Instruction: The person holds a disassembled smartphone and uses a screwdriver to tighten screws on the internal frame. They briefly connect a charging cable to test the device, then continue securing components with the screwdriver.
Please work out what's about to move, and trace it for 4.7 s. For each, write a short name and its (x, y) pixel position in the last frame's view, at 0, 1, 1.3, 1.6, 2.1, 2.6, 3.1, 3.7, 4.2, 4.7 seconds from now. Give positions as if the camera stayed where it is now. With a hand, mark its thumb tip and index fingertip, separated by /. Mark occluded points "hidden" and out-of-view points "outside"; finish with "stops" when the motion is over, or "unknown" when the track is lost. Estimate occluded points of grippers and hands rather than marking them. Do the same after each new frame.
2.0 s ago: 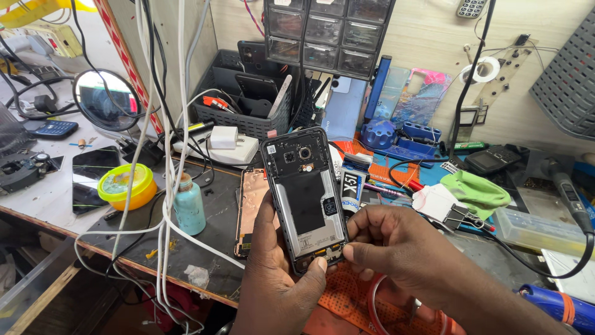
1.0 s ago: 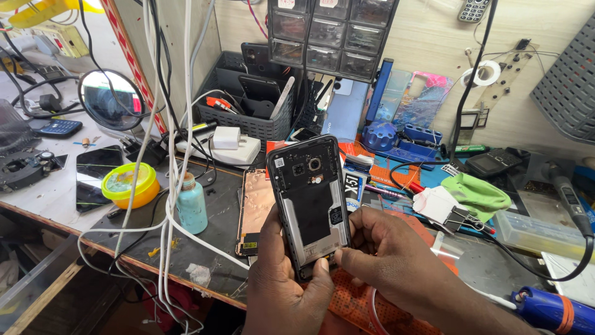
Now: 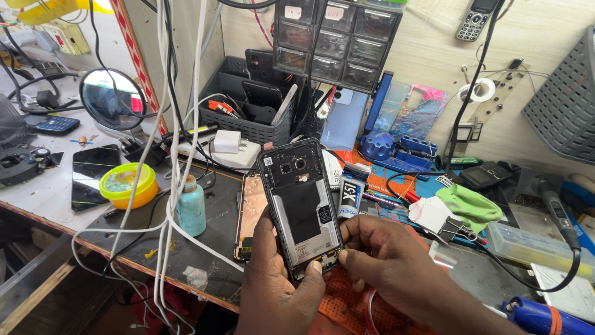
black smartphone with back removed: (301, 208) (277, 194) (272, 192) (272, 191) (270, 191) (273, 191) (279, 192) (288, 196) (289, 197) (302, 201)
silver precision screwdriver: hidden (323, 189) (323, 189) (323, 189) (344, 190) (366, 190) (404, 185) (401, 216) (384, 218) (392, 215)
X-57 glue tube: (351, 195) (351, 195) (351, 195) (351, 195) (352, 213) (357, 207) (361, 200) stops
left hand: (312, 269)/(283, 199) (292, 234)/(294, 209) (290, 233)/(295, 210) (287, 233)/(293, 208) (287, 234)/(293, 208) (288, 232)/(294, 208) (292, 237)/(297, 209) (296, 244)/(304, 214) (296, 245)/(305, 218) (322, 255)/(321, 239)
right hand: (340, 257)/(334, 251) (434, 187)/(432, 180) (429, 232)/(417, 220) (372, 199)/(372, 193) (336, 183)/(333, 182) (357, 231)/(351, 194) (392, 206)/(400, 187) (399, 219)/(397, 195) (375, 229)/(387, 206) (388, 216)/(403, 194)

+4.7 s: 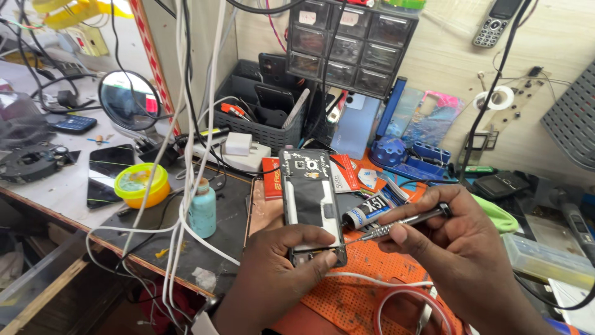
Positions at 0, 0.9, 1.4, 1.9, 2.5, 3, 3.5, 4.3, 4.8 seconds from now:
black smartphone with back removed: (311, 207) (317, 207) (312, 205) (311, 204) (306, 202) (307, 197) (307, 200) (296, 203) (315, 209)
silver precision screwdriver: (403, 223) (395, 238) (396, 247) (388, 252) (373, 242) (373, 238) (374, 242) (384, 227) (392, 232)
left hand: (330, 261)/(330, 245) (336, 262)/(330, 254) (323, 254)/(323, 238) (321, 255)/(323, 237) (310, 254)/(322, 227) (310, 249)/(322, 221) (311, 249)/(322, 221) (309, 247)/(315, 229) (336, 263)/(336, 245)
right hand: (399, 224)/(415, 203) (389, 253)/(407, 227) (389, 258)/(410, 233) (374, 260)/(397, 232) (368, 263)/(376, 228) (367, 263)/(377, 226) (360, 261)/(373, 222) (376, 237)/(387, 203) (386, 245)/(398, 208)

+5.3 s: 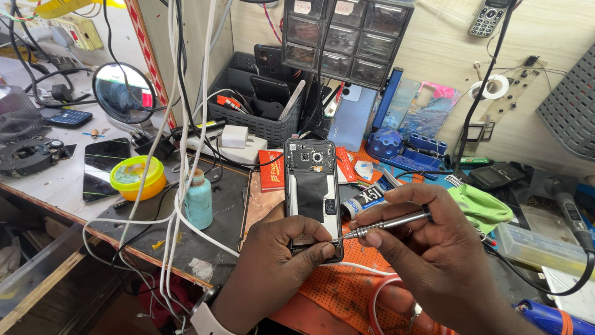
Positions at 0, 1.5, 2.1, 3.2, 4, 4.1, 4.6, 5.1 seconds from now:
black smartphone with back removed: (313, 199) (299, 197) (298, 196) (298, 198) (299, 196) (301, 197) (312, 201) (305, 196)
silver precision screwdriver: (385, 225) (378, 242) (381, 245) (359, 248) (358, 245) (369, 241) (386, 224) (397, 224)
left hand: (330, 251)/(326, 244) (317, 234)/(313, 228) (317, 233)/(314, 226) (315, 234)/(309, 229) (316, 228)/(310, 229) (317, 231)/(311, 230) (328, 244)/(321, 242) (318, 242)/(320, 214)
right hand: (379, 240)/(391, 203) (372, 251)/(384, 223) (373, 255)/(385, 223) (345, 265)/(364, 233) (353, 270)/(358, 229) (368, 250)/(369, 220) (376, 239)/(393, 201) (386, 238)/(412, 199)

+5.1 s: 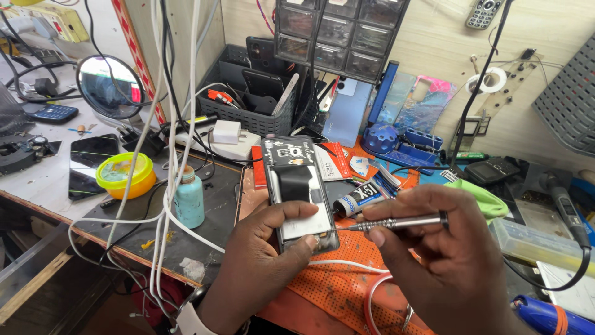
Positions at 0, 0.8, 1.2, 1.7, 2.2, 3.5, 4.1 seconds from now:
black smartphone with back removed: (298, 195) (289, 188) (292, 188) (291, 187) (288, 187) (300, 198) (307, 204)
silver precision screwdriver: (392, 223) (348, 245) (347, 244) (349, 243) (363, 233) (399, 221) (398, 215)
left hand: (312, 242)/(314, 213) (297, 243)/(308, 203) (301, 243)/(308, 206) (300, 240)/(306, 206) (301, 239)/(304, 203) (307, 247)/(314, 231) (323, 255)/(321, 240)
right hand: (382, 238)/(408, 197) (338, 260)/(360, 228) (343, 251)/(347, 228) (335, 252)/(346, 221) (354, 243)/(354, 220) (391, 233)/(389, 196) (390, 228)/(401, 185)

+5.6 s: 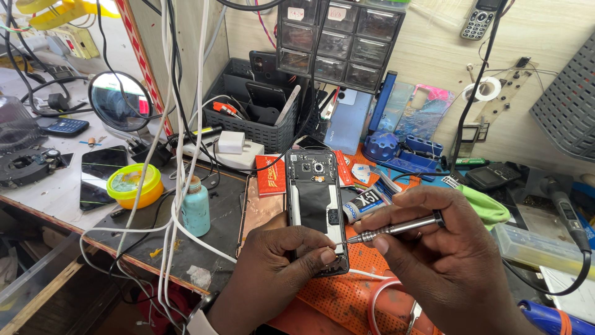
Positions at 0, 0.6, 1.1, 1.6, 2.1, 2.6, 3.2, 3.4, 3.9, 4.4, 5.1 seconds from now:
black smartphone with back removed: (316, 211) (316, 211) (309, 203) (308, 204) (304, 202) (302, 202) (282, 195) (282, 197) (299, 203) (311, 207) (310, 211)
silver precision screwdriver: (392, 230) (389, 231) (375, 242) (364, 247) (350, 243) (349, 246) (391, 222) (387, 229) (389, 226) (388, 227) (388, 231)
left hand: (328, 256)/(328, 251) (331, 263)/(327, 242) (317, 260)/(324, 213) (316, 262)/(323, 213) (308, 262)/(319, 210) (303, 262)/(315, 209) (300, 239)/(299, 203) (298, 241)/(299, 208) (323, 253)/(322, 241) (327, 253)/(329, 248) (321, 255)/(324, 237)
right hand: (385, 242)/(398, 201) (382, 247)/(397, 207) (370, 253)/(374, 221) (364, 260)/(369, 229) (358, 265)/(362, 234) (352, 257)/(350, 228) (382, 228)/(394, 202) (374, 235)/(380, 205) (379, 232)/(389, 197) (380, 236)/(391, 202) (384, 241)/(398, 207)

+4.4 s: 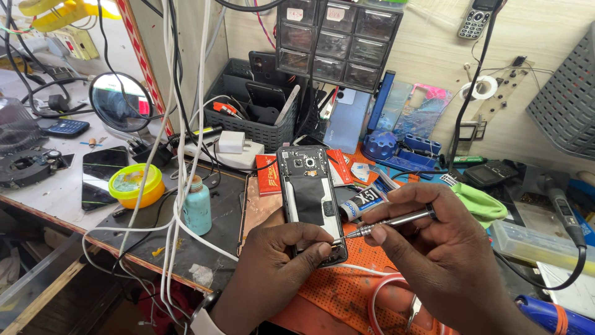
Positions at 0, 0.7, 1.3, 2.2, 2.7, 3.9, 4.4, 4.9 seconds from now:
black smartphone with back removed: (311, 205) (310, 208) (302, 198) (302, 199) (296, 200) (344, 185) (431, 202) (402, 221)
silver precision screwdriver: (387, 223) (388, 227) (367, 243) (354, 248) (344, 249) hidden hidden hidden
left hand: (327, 250)/(330, 245) (322, 252)/(324, 234) (306, 249)/(320, 211) (283, 222)/(316, 209) (274, 219)/(307, 207) (346, 249)/(322, 186) (401, 212)/(384, 181) (375, 147)/(384, 136)
right hand: (379, 232)/(390, 198) (383, 237)/(397, 203) (361, 254)/(369, 227) (339, 263)/(348, 224) (336, 265)/(346, 237) (362, 229)/(352, 180) (478, 186)/(386, 190) (436, 193)/(356, 214)

